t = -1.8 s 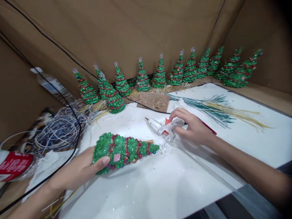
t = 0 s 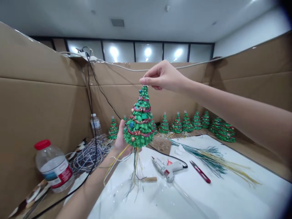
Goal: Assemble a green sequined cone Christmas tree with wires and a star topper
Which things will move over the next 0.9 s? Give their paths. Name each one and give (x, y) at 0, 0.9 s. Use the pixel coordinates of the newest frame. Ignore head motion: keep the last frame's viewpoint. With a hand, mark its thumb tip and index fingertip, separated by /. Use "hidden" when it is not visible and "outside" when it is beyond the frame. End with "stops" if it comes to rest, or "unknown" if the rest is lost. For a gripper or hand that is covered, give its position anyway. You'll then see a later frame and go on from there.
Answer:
green sequined tree with star and trailing wires: (141, 122) (151, 110)
left hand: (124, 121)/(143, 130) (151, 143)/(151, 137)
right hand: (141, 81)/(144, 87) (147, 76)/(151, 79)

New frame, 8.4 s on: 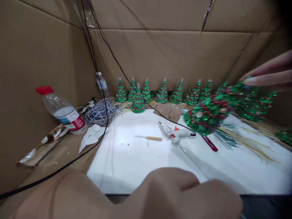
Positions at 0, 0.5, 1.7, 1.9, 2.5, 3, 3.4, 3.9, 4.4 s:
clear star topper with wires: hidden hidden hidden hidden hidden hidden hidden (78, 81) (92, 88)

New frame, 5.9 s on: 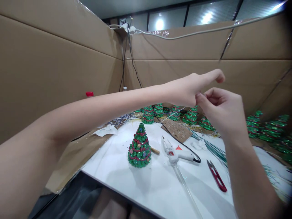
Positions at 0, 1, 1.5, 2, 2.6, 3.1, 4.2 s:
clear star topper with wires: (199, 97) (239, 86) outside (229, 120) (182, 103) (161, 108) (163, 108)
left hand: (193, 100)/(223, 86) (194, 92)/(193, 96) (181, 92)/(180, 95) (183, 98)/(183, 102) (165, 101)/(166, 104) (145, 106)/(147, 109) (146, 112)/(150, 113)
right hand: (195, 95)/(201, 105) (244, 81)/(242, 83) unknown

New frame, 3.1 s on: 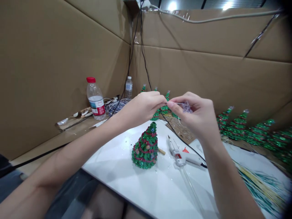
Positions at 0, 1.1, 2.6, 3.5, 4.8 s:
green sequined tree with red garland: (146, 148) (146, 148) (146, 148) (146, 148) (153, 161)
clear star topper with wires: (186, 108) (189, 109) (178, 112) (170, 118) (206, 159)
left hand: (164, 103)/(164, 106) (166, 111)/(170, 113) (161, 113)/(160, 115) (154, 133)/(157, 125) (155, 168)/(158, 165)
right hand: (169, 104)/(170, 105) (170, 106)/(170, 108) (162, 111)/(164, 114) (159, 120)/(160, 124) (177, 162)/(182, 171)

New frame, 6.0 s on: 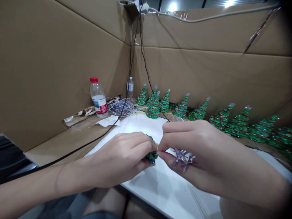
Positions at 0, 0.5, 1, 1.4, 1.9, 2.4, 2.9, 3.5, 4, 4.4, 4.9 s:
green sequined tree with red garland: (151, 153) (148, 152) (141, 144) stops
clear star topper with wires: (182, 159) (172, 147) (159, 118) (186, 99) (205, 88) (233, 82) (230, 74) (229, 76) (223, 79) (222, 80) (211, 90)
left hand: (151, 156)/(151, 158) (151, 152)/(151, 150) (150, 135)/(150, 127) (150, 131)/(150, 124) (153, 110)/(149, 116) (156, 108)/(154, 110) (156, 112)/(154, 109) (156, 119)/(155, 118) (159, 110)/(160, 106) (155, 114)/(154, 111) (160, 112)/(162, 106)
right hand: (168, 152)/(168, 162) (160, 147)/(158, 148) (149, 117)/(145, 112) (171, 95)/(168, 102) (188, 81)/(190, 96) (210, 75)/(208, 90) (230, 72)/(229, 71) (227, 75)/(224, 70) (225, 78)/(219, 72) (222, 79)/(220, 74) (211, 81)/(200, 80)

